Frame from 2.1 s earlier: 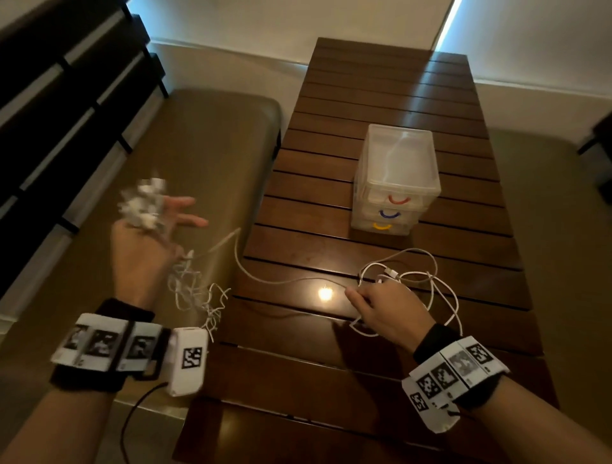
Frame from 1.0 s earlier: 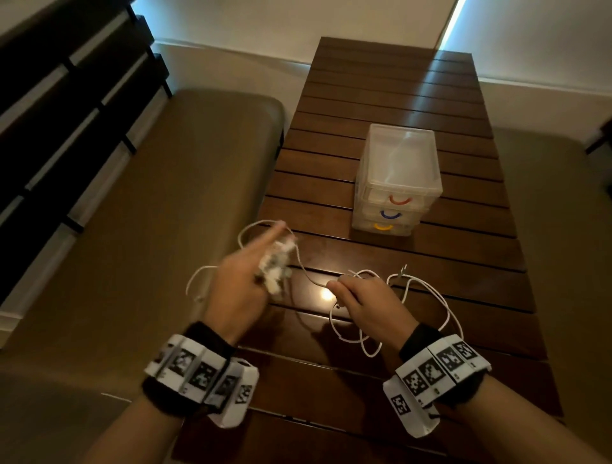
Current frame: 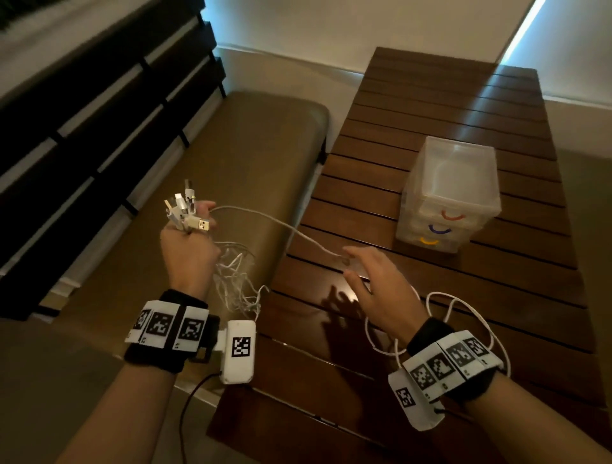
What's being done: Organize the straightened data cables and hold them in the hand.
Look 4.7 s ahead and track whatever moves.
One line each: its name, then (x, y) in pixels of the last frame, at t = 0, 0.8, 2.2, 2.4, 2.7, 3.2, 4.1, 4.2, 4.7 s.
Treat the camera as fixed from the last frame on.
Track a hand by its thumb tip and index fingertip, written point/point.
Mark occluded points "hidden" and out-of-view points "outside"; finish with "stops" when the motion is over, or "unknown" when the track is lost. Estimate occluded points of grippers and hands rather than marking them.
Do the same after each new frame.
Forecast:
bundle of white data cables: (194, 225) (217, 254) (325, 269) (319, 266) (319, 273) (322, 286) (213, 193) (278, 228) (297, 256)
white data cable: hidden hidden (402, 306) (406, 283) (409, 297) (410, 273) (329, 261) (327, 286) (321, 299)
left hand: (201, 204)/(216, 205) (224, 236)/(239, 238) (335, 263)/(349, 269) (329, 258)/(344, 265) (327, 267)/(344, 272) (338, 287)/(350, 293) (243, 179)/(243, 174) (306, 231)/(303, 217) (309, 259)/(309, 275)
right hand: (345, 271)/(341, 253) (360, 316)/(358, 322) (401, 278)/(408, 281) (410, 256)/(406, 257) (414, 270)/(410, 272) (336, 282)/(340, 264) (373, 283)/(392, 308) (365, 279)/(380, 304) (346, 282)/(361, 298)

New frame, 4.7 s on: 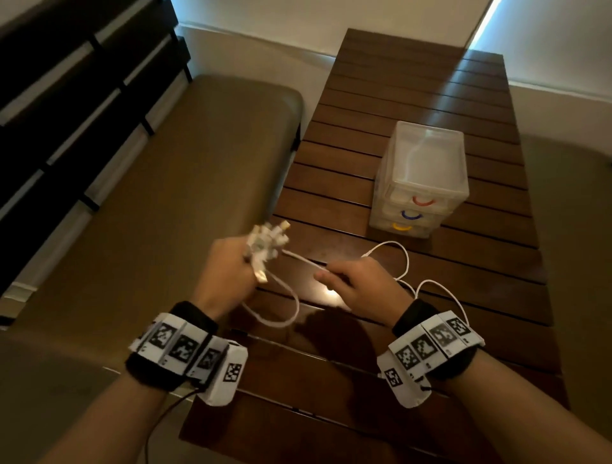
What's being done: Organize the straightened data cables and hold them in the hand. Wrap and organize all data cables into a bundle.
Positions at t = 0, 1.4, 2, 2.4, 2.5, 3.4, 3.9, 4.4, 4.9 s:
bundle of white data cables: (264, 249) (175, 238) (236, 236) (313, 249) (317, 251) (193, 248) (190, 245) (177, 208) (228, 192)
white data cable: (292, 292) (239, 261) hidden hidden hidden hidden hidden hidden hidden
white data cable: (408, 270) (408, 270) (406, 262) (434, 280) (432, 282) (247, 335) (201, 323) (196, 281) (181, 263)
left hand: (277, 252)/(277, 268) (186, 222)/(193, 227) (242, 231)/(259, 233) (314, 244)/(321, 253) (317, 251)/(325, 258) (216, 236)/(228, 247) (210, 227)/(196, 202) (190, 189)/(212, 180) (248, 289)/(248, 285)
right hand: (317, 273)/(333, 288) (276, 267)/(278, 254) (365, 270)/(361, 271) (379, 270)/(369, 250) (378, 266)/(371, 253) (219, 277)/(226, 243) (191, 284)/(173, 269) (179, 236)/(165, 234) (162, 136)/(176, 186)

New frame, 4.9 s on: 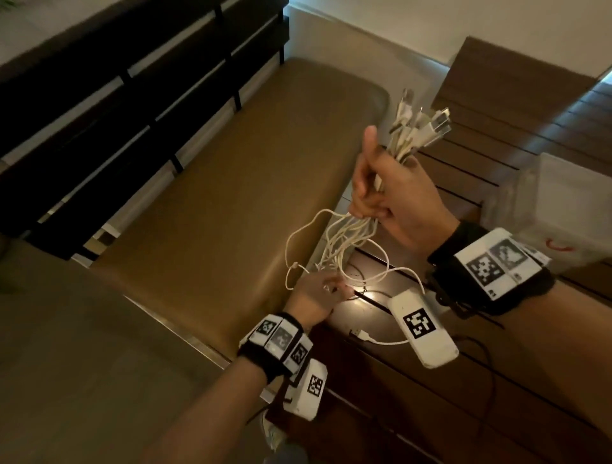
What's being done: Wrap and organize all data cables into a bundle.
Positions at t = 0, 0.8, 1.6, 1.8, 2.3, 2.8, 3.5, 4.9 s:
bundle of white data cables: (378, 196) (395, 202) (397, 207) (387, 217) (386, 216) (397, 221) (383, 222) (378, 100)
white data cable: (368, 268) (350, 287) (346, 240) (339, 246) (346, 227) (352, 238) (315, 211) hidden
left hand: (351, 292)/(347, 287) (306, 261)/(302, 283) (299, 238)/(317, 249) (311, 242)/(318, 256) (357, 248)/(314, 202) (332, 276)/(316, 236) (260, 220)/(253, 213) (391, 195)/(376, 220)
right hand: (366, 133)/(364, 187) (388, 131)/(396, 184) (364, 210)/(369, 217) (355, 230)/(369, 237) (369, 200)/(355, 243) (393, 185)/(358, 239) (369, 231)/(355, 227) (318, 79)/(373, 122)

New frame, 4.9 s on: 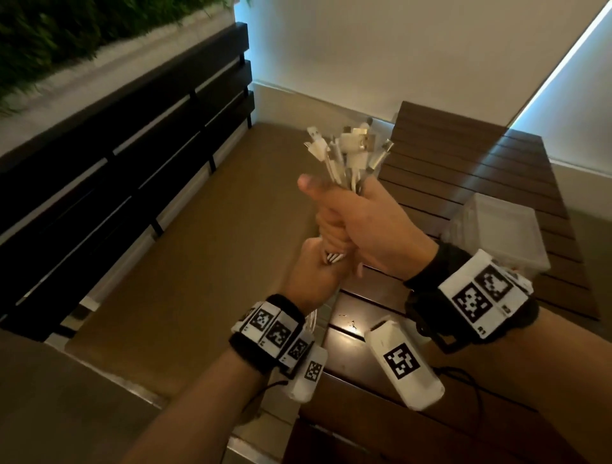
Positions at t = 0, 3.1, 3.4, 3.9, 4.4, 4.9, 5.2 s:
bundle of white data cables: (346, 187) (370, 95) (373, 64) (347, 143) (309, 185) (300, 173) (321, 176)
left hand: (365, 249)/(357, 270) (323, 296)/(313, 295) (292, 271)/(290, 248) (353, 221)/(340, 227) (324, 261)/(313, 261) (329, 228)/(321, 235) (341, 224)/(320, 255)
right hand: (304, 181)/(347, 210) outside outside (319, 43)/(361, 71) (246, 100)/(284, 125) (254, 163)/(265, 181) (275, 148)/(315, 177)

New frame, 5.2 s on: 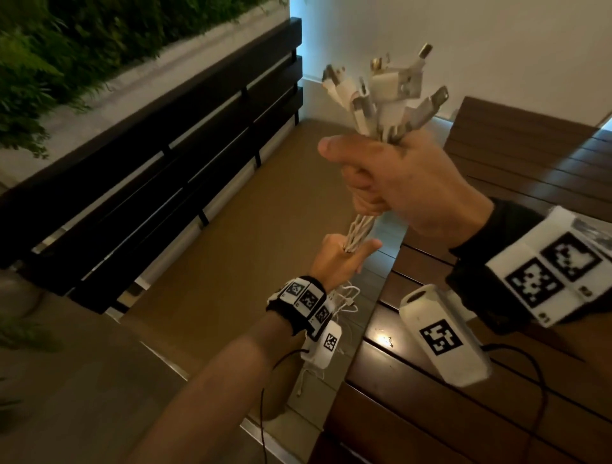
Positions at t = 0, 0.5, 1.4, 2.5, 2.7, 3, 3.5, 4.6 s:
bundle of white data cables: (368, 182) (372, 196) (385, 210) outside outside outside outside outside
left hand: (386, 234)/(360, 265) (351, 261)/(338, 283) (365, 277)/(346, 301) outside/(596, 372) outside/(598, 390) outside outside outside/(564, 420)
right hand: (320, 151)/(364, 188) (322, 157)/(372, 206) (317, 219)/(361, 272) outside outside outside outside outside

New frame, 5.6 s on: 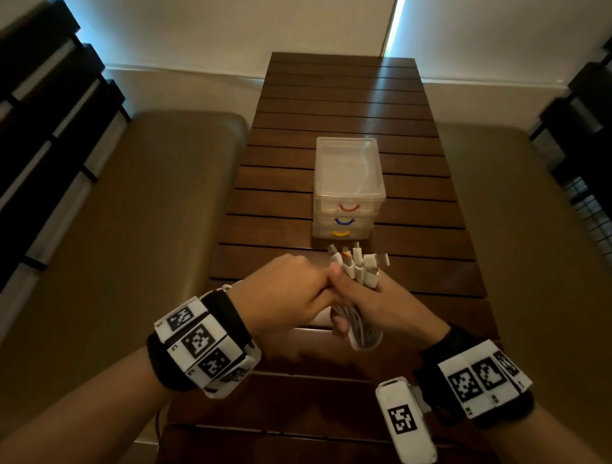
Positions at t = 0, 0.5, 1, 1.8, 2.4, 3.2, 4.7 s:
bundle of white data cables: (358, 292) (344, 280) (341, 265) (262, 254) (337, 245) (368, 240) (380, 227)
left hand: (346, 287)/(327, 301) (327, 307)/(307, 295) (321, 292)/(304, 292) (184, 265)/(169, 273) (325, 288)/(330, 218) (358, 239)/(360, 267) (281, 299)/(290, 217)
right hand: (330, 265)/(324, 301) (324, 301)/(323, 313) (325, 268)/(343, 293) (256, 265)/(276, 286) (319, 267)/(330, 267) (341, 220)/(341, 212) (360, 179)/(395, 206)

